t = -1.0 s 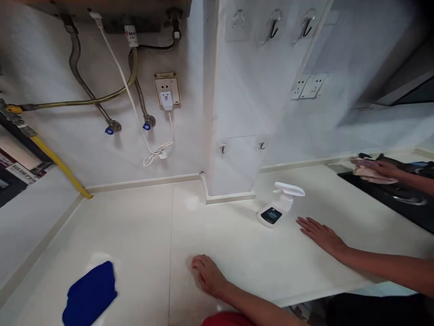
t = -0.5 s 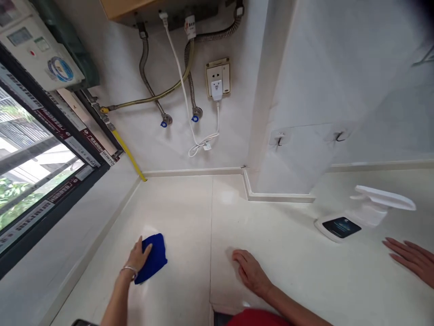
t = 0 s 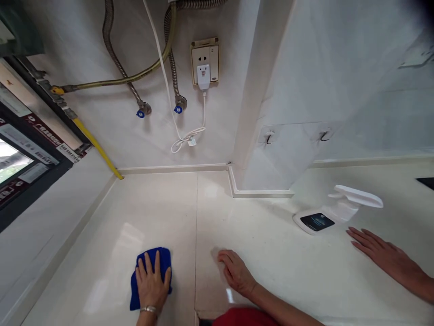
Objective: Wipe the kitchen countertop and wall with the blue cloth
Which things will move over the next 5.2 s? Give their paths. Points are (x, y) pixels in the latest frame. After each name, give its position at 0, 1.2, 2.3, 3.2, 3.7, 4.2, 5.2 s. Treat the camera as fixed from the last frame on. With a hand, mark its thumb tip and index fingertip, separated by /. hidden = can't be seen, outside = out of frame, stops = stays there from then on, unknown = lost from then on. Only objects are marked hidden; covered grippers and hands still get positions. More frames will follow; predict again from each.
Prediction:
blue cloth: (151, 277) outside (141, 325) outside (169, 316) (186, 307) (160, 324)
left hand: (166, 268)/(156, 253) outside/(152, 309) (158, 303)/(146, 286) (155, 307)/(146, 287) (187, 307)/(185, 282) (200, 307)/(206, 293) (171, 318)/(179, 302)

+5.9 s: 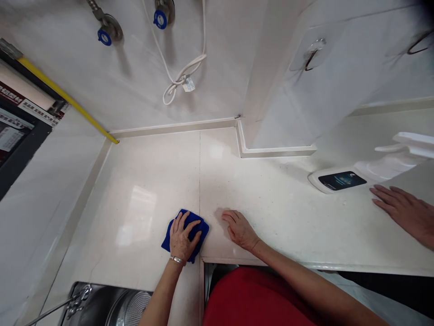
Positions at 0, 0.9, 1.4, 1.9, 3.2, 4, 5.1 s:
blue cloth: (185, 235) (184, 198) (204, 232) (207, 225) (243, 231) (350, 253) (311, 246)
left hand: (197, 231)/(199, 221) (193, 191)/(192, 184) (219, 230)/(221, 219) (157, 236)/(148, 228) (161, 236)/(150, 228) stops
right hand: (232, 228)/(221, 220) (231, 226)/(221, 220) (233, 224)/(223, 218) (193, 248)/(183, 235) (226, 226)/(226, 219) (338, 238)/(335, 228) (301, 239)/(294, 227)

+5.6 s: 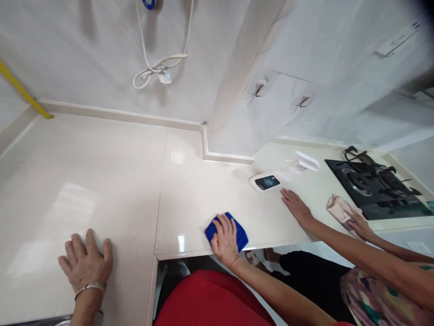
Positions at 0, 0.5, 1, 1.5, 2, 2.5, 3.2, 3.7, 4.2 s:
blue cloth: (226, 235) (168, 237) (224, 236) (169, 240) (173, 230) (236, 227) (236, 229) (228, 195) (211, 174)
right hand: (216, 236)/(213, 222) (151, 248)/(149, 231) (214, 237)/(209, 224) (151, 252)/(148, 235) (161, 235)/(155, 223) (227, 220)/(224, 208) (228, 222)/(226, 211) (222, 188)/(221, 180) (204, 167)/(211, 161)

